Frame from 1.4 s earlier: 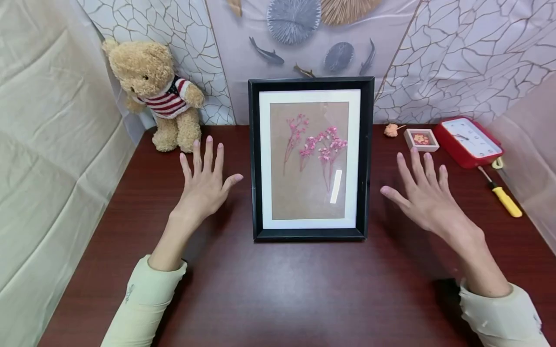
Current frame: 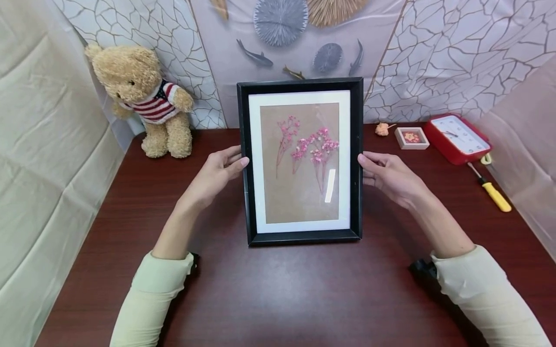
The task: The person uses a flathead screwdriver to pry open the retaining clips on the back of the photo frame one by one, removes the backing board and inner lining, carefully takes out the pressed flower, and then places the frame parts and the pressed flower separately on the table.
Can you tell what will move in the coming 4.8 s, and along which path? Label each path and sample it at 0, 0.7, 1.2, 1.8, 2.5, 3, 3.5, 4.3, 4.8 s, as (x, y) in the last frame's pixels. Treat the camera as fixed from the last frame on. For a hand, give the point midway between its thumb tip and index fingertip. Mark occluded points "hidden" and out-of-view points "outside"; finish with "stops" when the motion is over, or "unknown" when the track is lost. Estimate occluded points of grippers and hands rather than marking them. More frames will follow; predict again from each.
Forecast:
black photo frame: (301, 164) (299, 159) (301, 148) (302, 142) (307, 145) (310, 142) (315, 153) (302, 177) (306, 181)
left hand: (253, 153) (247, 148) (245, 142) (243, 139) (250, 148) (254, 153) (256, 162) (249, 169) (254, 177)
right hand: (360, 155) (356, 153) (361, 146) (367, 151) (367, 158) (370, 160) (370, 152) (361, 166) (360, 170)

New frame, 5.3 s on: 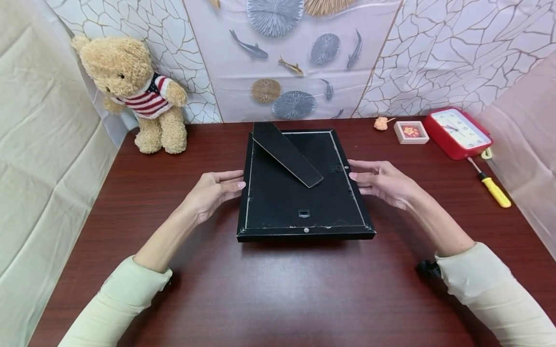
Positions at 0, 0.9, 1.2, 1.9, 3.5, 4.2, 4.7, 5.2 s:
yellow-handled flathead screwdriver: (490, 184) (490, 184) (490, 184) (490, 184) (490, 184) (489, 183) (483, 177) (477, 171)
left hand: (250, 178) (250, 180) (249, 178) (252, 182) (264, 143) (263, 149) (262, 149) (262, 145)
right hand: (353, 170) (345, 174) (346, 175) (346, 179) (508, 179) (499, 189) unknown

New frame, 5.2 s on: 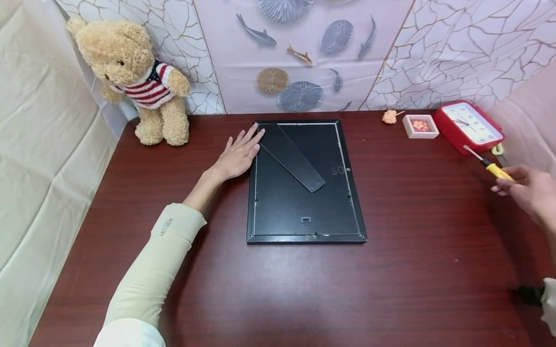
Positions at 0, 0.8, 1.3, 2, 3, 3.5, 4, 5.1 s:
yellow-handled flathead screwdriver: (493, 169) (417, 145) (374, 148) (325, 147) (299, 148) (294, 145) (289, 146) (285, 142)
right hand: (495, 179) (427, 149) (392, 143) (343, 143) (314, 141) (311, 142) (306, 143) (300, 137)

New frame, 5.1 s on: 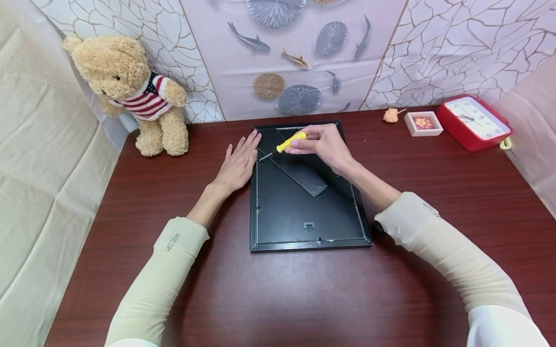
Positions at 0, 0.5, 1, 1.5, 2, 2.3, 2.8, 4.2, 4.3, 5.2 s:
yellow-handled flathead screwdriver: (282, 147) (280, 146) (284, 150) (280, 147) (278, 146) (275, 145) (272, 143) (260, 138) (260, 137) (308, 156)
right hand: (298, 141) (295, 141) (300, 144) (293, 141) (288, 141) (284, 140) (279, 138) (260, 136) (259, 136) (324, 153)

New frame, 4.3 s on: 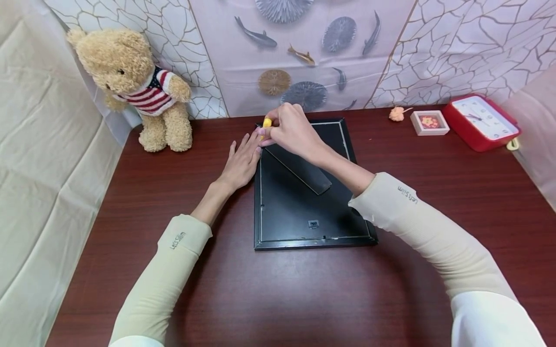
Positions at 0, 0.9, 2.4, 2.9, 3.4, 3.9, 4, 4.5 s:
yellow-handled flathead screwdriver: (265, 135) (314, 155) (315, 199) (303, 198) (296, 199) (295, 197) stops
right hand: (265, 133) (330, 151) (335, 198) (324, 197) (316, 198) (315, 196) stops

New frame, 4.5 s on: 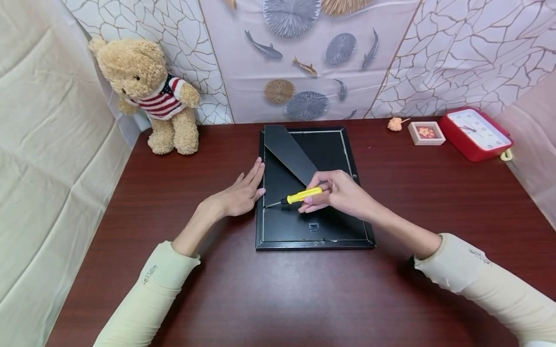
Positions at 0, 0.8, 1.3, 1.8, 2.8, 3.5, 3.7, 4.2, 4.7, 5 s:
yellow-handled flathead screwdriver: (294, 199) (283, 192) (277, 189) (271, 187) (317, 165) (403, 171) (407, 161) (392, 153) (370, 132) (358, 129)
left hand: (271, 177) (271, 178) (271, 177) (271, 178) (271, 177) (271, 177) (271, 177) (270, 193) (274, 229) (273, 228)
right hand: (312, 198) (294, 190) (284, 187) (274, 187) (333, 168) (417, 173) (413, 164) (383, 159) (358, 130) (350, 128)

